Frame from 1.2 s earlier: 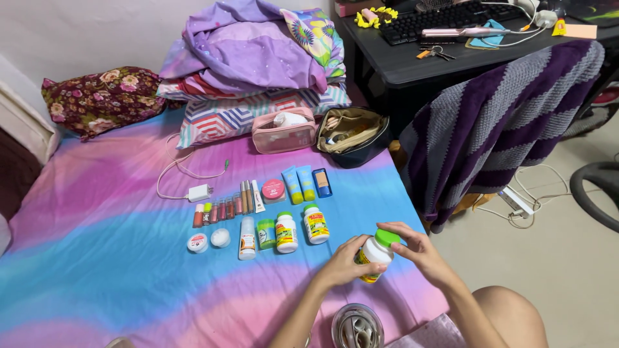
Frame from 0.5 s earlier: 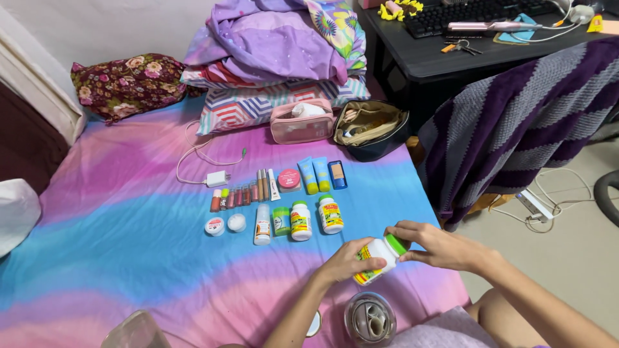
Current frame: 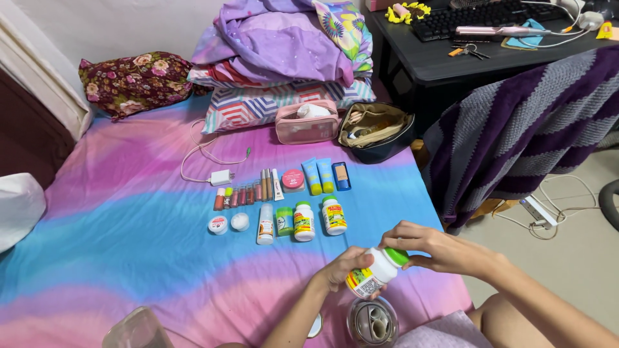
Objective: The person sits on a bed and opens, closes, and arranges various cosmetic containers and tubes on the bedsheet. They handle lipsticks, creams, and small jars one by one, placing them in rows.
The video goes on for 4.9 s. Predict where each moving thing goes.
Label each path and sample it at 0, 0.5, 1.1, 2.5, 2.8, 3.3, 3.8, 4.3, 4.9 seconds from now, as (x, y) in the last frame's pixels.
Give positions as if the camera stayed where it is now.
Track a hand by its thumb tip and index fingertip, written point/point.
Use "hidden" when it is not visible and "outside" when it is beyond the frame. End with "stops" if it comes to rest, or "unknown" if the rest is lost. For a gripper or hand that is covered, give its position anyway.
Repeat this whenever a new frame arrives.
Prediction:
white supplement bottle with green cap and yellow label: (375, 272) (376, 262) (370, 233) (385, 206) stops
gold metal jar lid: (314, 325) (314, 325) hidden (351, 264) (371, 300) (367, 317) (380, 277) (408, 258) (410, 247)
clear glass jar: (372, 322) (372, 322) (372, 322) (372, 322) (372, 322) (372, 322) (381, 292) (413, 275) (423, 270)
left hand: (369, 256)/(387, 267) (387, 263)/(387, 252) (379, 234)/(365, 218) (367, 279)/(345, 259) (381, 326)/(361, 299) (378, 343)/(377, 304) (395, 274)/(386, 259) (425, 264)/(415, 247) (431, 257)/(425, 247)
right hand: (402, 272)/(380, 242) (385, 261)/(389, 231) (373, 204)/(371, 209) (411, 291)/(387, 228) (414, 338)/(369, 270) outside/(352, 294) (362, 310)/(367, 271) (386, 282)/(411, 241) (395, 277)/(422, 243)

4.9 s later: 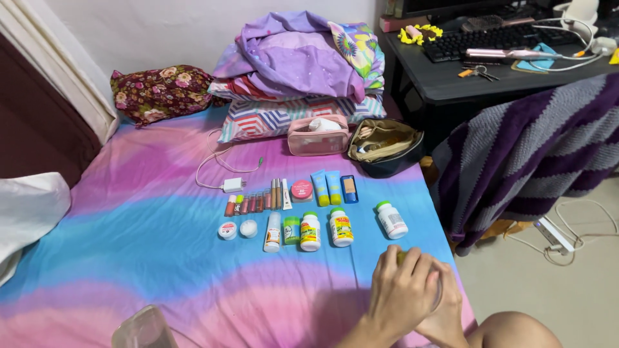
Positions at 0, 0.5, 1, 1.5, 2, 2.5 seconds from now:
gold metal jar lid: (410, 264) (402, 302) (396, 285) (391, 267) (401, 292) (394, 272)
clear glass jar: (426, 288) (406, 315) (406, 307) (410, 292) (404, 319) (397, 296)
left hand: (432, 275)/(426, 265) (407, 326)/(408, 306) (412, 297)/(404, 277) (421, 265)/(397, 255) (418, 304)/(412, 280) (405, 298)/(401, 257)
right hand: (397, 294)/(425, 261) (389, 321)/(383, 277) (373, 307)/(386, 264) (385, 307)/(411, 265) (394, 340)/(395, 276) (384, 312)/(401, 258)

